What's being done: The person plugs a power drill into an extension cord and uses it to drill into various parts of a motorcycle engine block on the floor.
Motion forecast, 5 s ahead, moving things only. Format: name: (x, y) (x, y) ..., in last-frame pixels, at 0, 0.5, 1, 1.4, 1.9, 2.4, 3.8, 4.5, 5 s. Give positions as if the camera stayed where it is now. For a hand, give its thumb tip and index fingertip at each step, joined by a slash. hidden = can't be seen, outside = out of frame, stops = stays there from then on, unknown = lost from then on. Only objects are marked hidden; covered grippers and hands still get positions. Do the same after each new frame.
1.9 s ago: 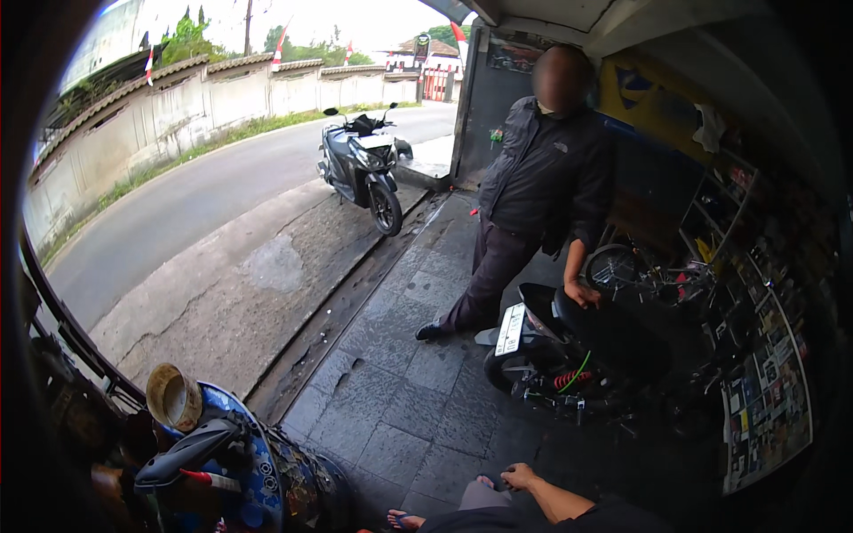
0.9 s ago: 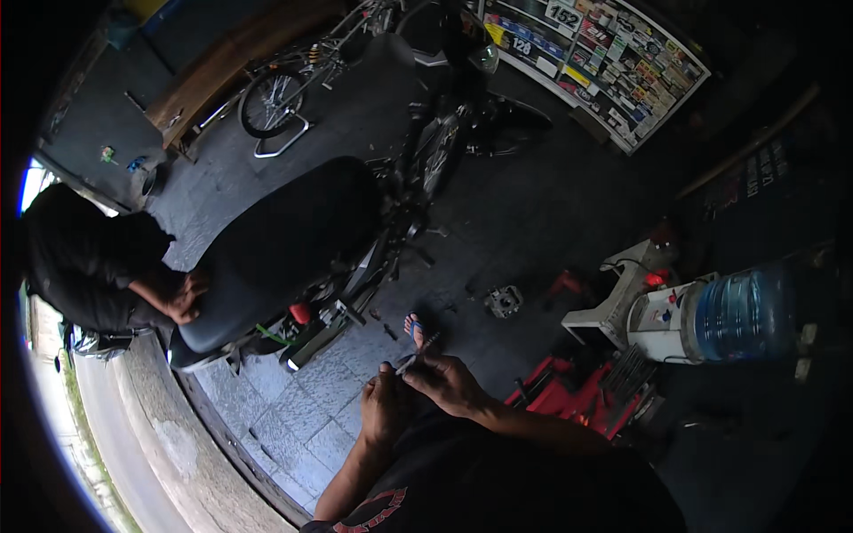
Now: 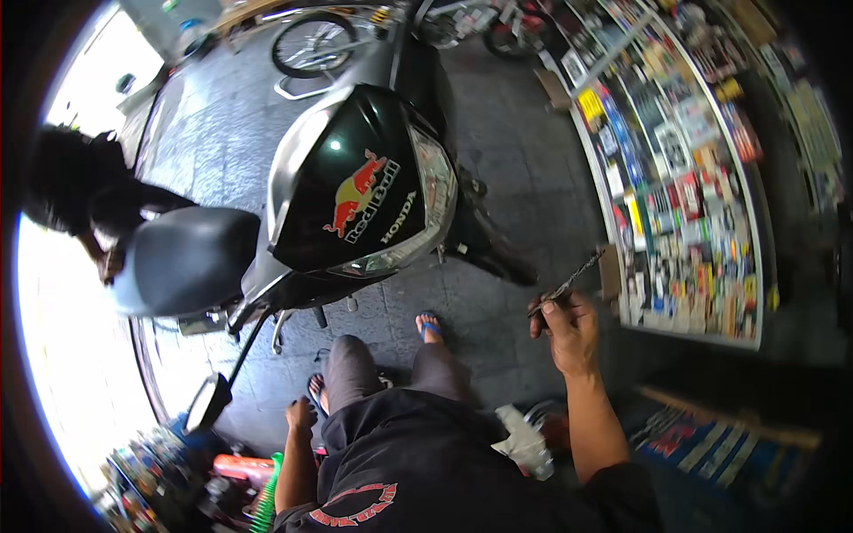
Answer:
red power drill: (461, 407) (461, 407) (461, 407) (461, 407) (461, 407) (460, 395) (443, 388) (456, 380) (462, 380)
metal drill bit: (573, 278) (439, 360) (466, 451) (432, 376) hidden hidden (408, 346) (436, 403) (402, 405)
left hand: (304, 395)/(310, 399) (411, 412)/(412, 405) (484, 464)/(480, 456) (484, 410)/(485, 407) (468, 436)/(467, 434) (478, 414)/(477, 412) (424, 366)/(420, 375) (422, 369)/(422, 378) (429, 367)/(431, 377)
right hand: (547, 302)/(545, 302) (445, 376)/(439, 373) (489, 460)/(486, 459) (447, 386)/(449, 384) (425, 360)/(422, 361) (421, 404)/(417, 402) (413, 351)/(410, 349) (438, 400)/(444, 399) (408, 403)/(414, 399)

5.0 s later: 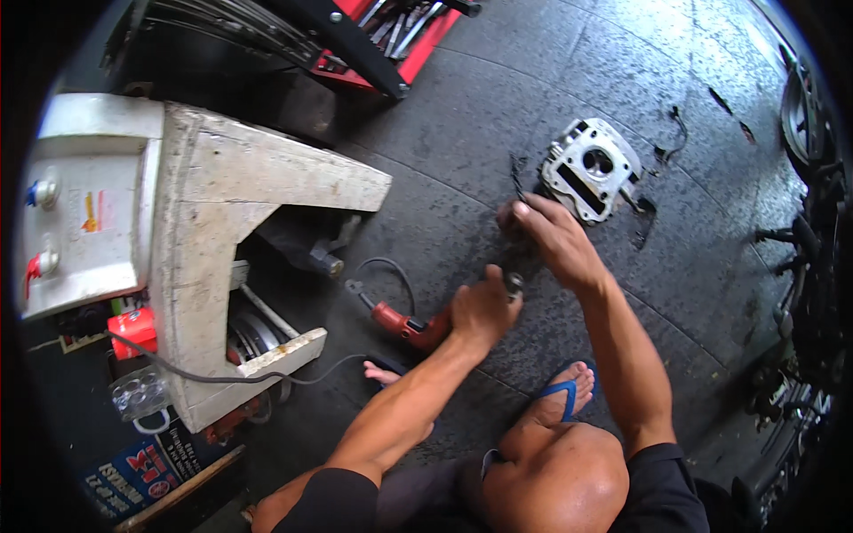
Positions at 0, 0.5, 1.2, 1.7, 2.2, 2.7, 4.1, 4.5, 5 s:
red power drill: (440, 328) (428, 334) (433, 330) (428, 321) (453, 317) (422, 331) (425, 330) (423, 331) (393, 330)
metal drill bit: (517, 184) (546, 288) (539, 283) hidden hidden hidden (519, 275) (516, 279) hidden
left hand: (522, 299)/(499, 281) (505, 322)/(491, 296) (513, 318)/(493, 292) (517, 312)/(503, 283) (524, 306)/(504, 283) (507, 308)/(491, 290) (504, 306)/(482, 283) (502, 308)/(483, 287) (485, 299)/(469, 282)
right hand: (516, 205)/(504, 224) (545, 285)/(539, 277) (532, 284)/(526, 285) (539, 274)/(535, 269) (537, 276)/(533, 274) (521, 280)/(518, 279) (515, 274)/(509, 276) (513, 274)/(510, 276) (480, 284)/(494, 285)

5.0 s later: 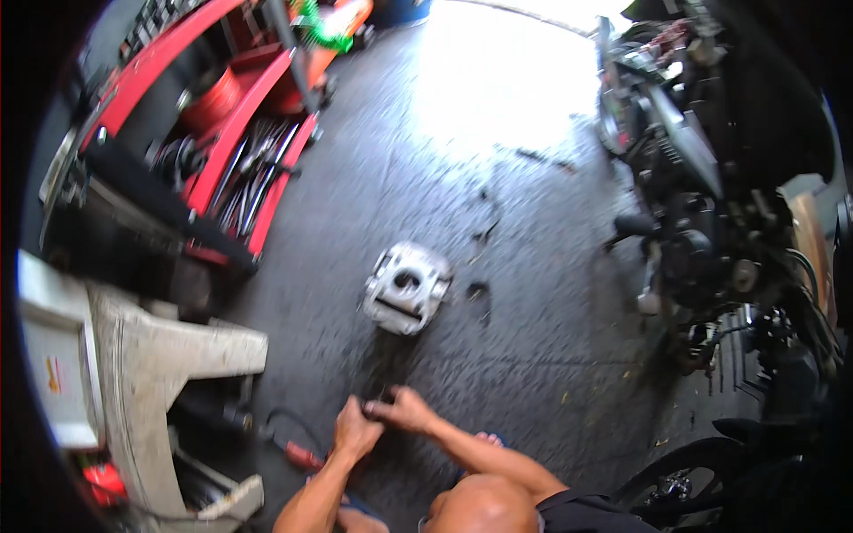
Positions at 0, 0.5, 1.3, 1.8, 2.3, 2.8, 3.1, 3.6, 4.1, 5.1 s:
red power drill: (317, 461) (324, 455) (354, 456) (374, 446) (374, 444) (347, 455) stops
left hand: (379, 415)/(362, 406) (389, 414)/(371, 407) (399, 423)/(397, 412) (405, 421)/(398, 402) (360, 450)/(350, 432) unknown
right hand: (369, 405)/(384, 401) (375, 403)/(398, 400) (383, 403)/(394, 400) (394, 397)/(397, 395) (432, 392)/(431, 387) (198, 474)/(200, 456) unknown

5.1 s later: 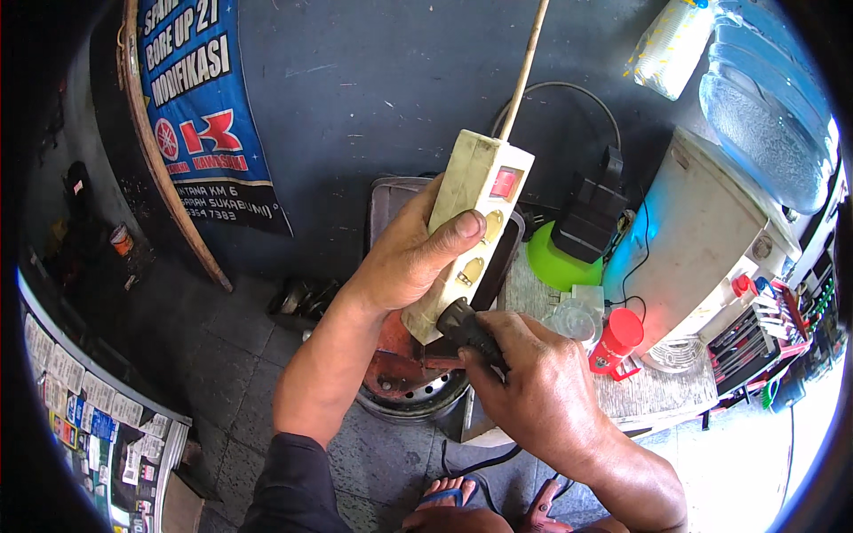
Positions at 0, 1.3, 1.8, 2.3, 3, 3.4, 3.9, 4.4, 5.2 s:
red power drill: (542, 513) (542, 513) (542, 513) (542, 513) (561, 529) (611, 523) outside outside outside
metal drill bit: hidden hidden hidden outside (655, 497) (723, 485) (698, 522) outside outside
silver engine cylinder head: (663, 526) (663, 526) (663, 526) (663, 526) (663, 526) (663, 526) (663, 526) (663, 526) outside
cream power strip: (467, 240) (463, 237) (427, 242) (561, 320) (718, 417) (718, 417) (718, 417) (718, 417) hidden
left hand: (477, 208)/(492, 191) (429, 233)/(475, 221) (427, 257)/(440, 222) outside/(643, 504) (604, 523)/(602, 515) (694, 498)/(678, 503) outside outside outside
right hand: (473, 350)/(486, 325) (450, 362)/(470, 333) (419, 328)/(431, 311) outside outside outside outside outside outside

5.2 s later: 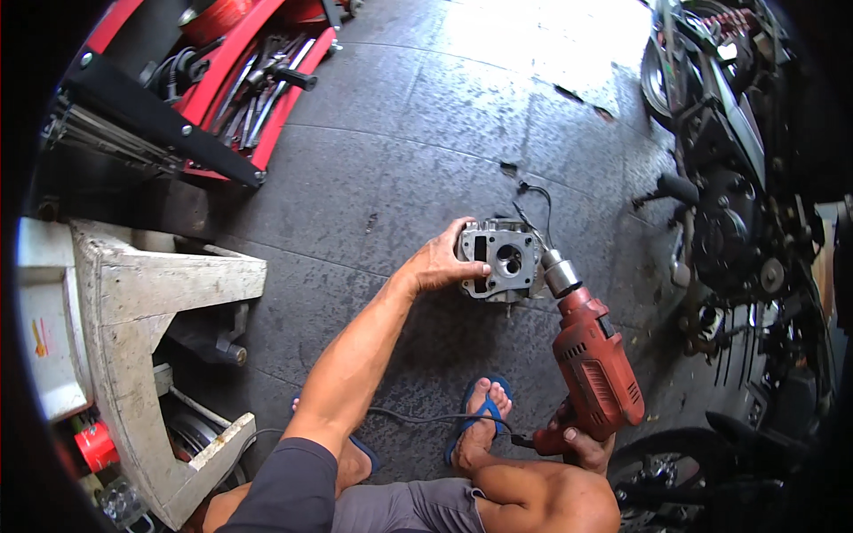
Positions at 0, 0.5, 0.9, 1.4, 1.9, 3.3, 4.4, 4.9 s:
red power drill: (596, 360) (574, 394) (573, 389) (564, 378) (571, 372) (551, 354) (594, 346) (596, 350)
metal drill bit: (528, 225) (519, 274) (520, 275) (507, 270) (503, 269) (505, 269) hidden hidden
silver engine cylinder head: (500, 260) (496, 256) (496, 257) (501, 256) (496, 259) (499, 255) (484, 239) (482, 236)
left hand: (486, 270)/(468, 219) (490, 269)/(467, 216) (489, 261)/(461, 214) (479, 235)/(465, 220) (476, 236)/(462, 223) (476, 238)/(467, 225) (460, 221)/(470, 224) (459, 215)/(463, 217)
right hand: (566, 438)/(577, 389) (546, 466)/(560, 435) (544, 467)/(560, 436) (543, 461)/(559, 423) (542, 460)/(562, 416) (533, 439)/(592, 373) (581, 407)/(600, 364) (580, 406)/(594, 369)

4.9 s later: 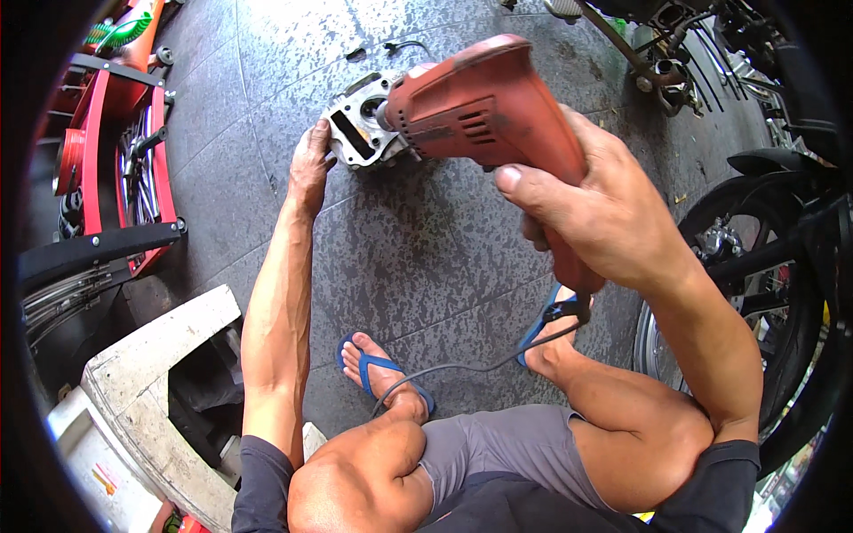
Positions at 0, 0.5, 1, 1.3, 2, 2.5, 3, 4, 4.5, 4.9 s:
red power drill: (482, 109) (470, 116) (482, 101) (460, 103) (487, 84) (473, 83) (471, 83) (476, 82) (449, 88) (453, 98)
silver engine cylinder head: (367, 123) (363, 123) (367, 123) (367, 124) (369, 120) (369, 124) (372, 122) (384, 126) stops
left hand: (318, 119)/(337, 121) (319, 119)/(337, 122) (320, 119)/(337, 121) (317, 123)/(334, 125) (316, 118)/(340, 122) (321, 121)/(341, 122) (319, 121)/(341, 122) (336, 126)/(347, 127) stops
right hand: (501, 177)/(500, 131) (502, 178)/(497, 144) (511, 160)/(511, 141) (493, 157)/(492, 140) (536, 126)/(527, 128) (522, 135)/(510, 123) (515, 137)/(504, 119) (531, 153)/(515, 99) (530, 185)/(507, 104) (537, 186)/(517, 112)

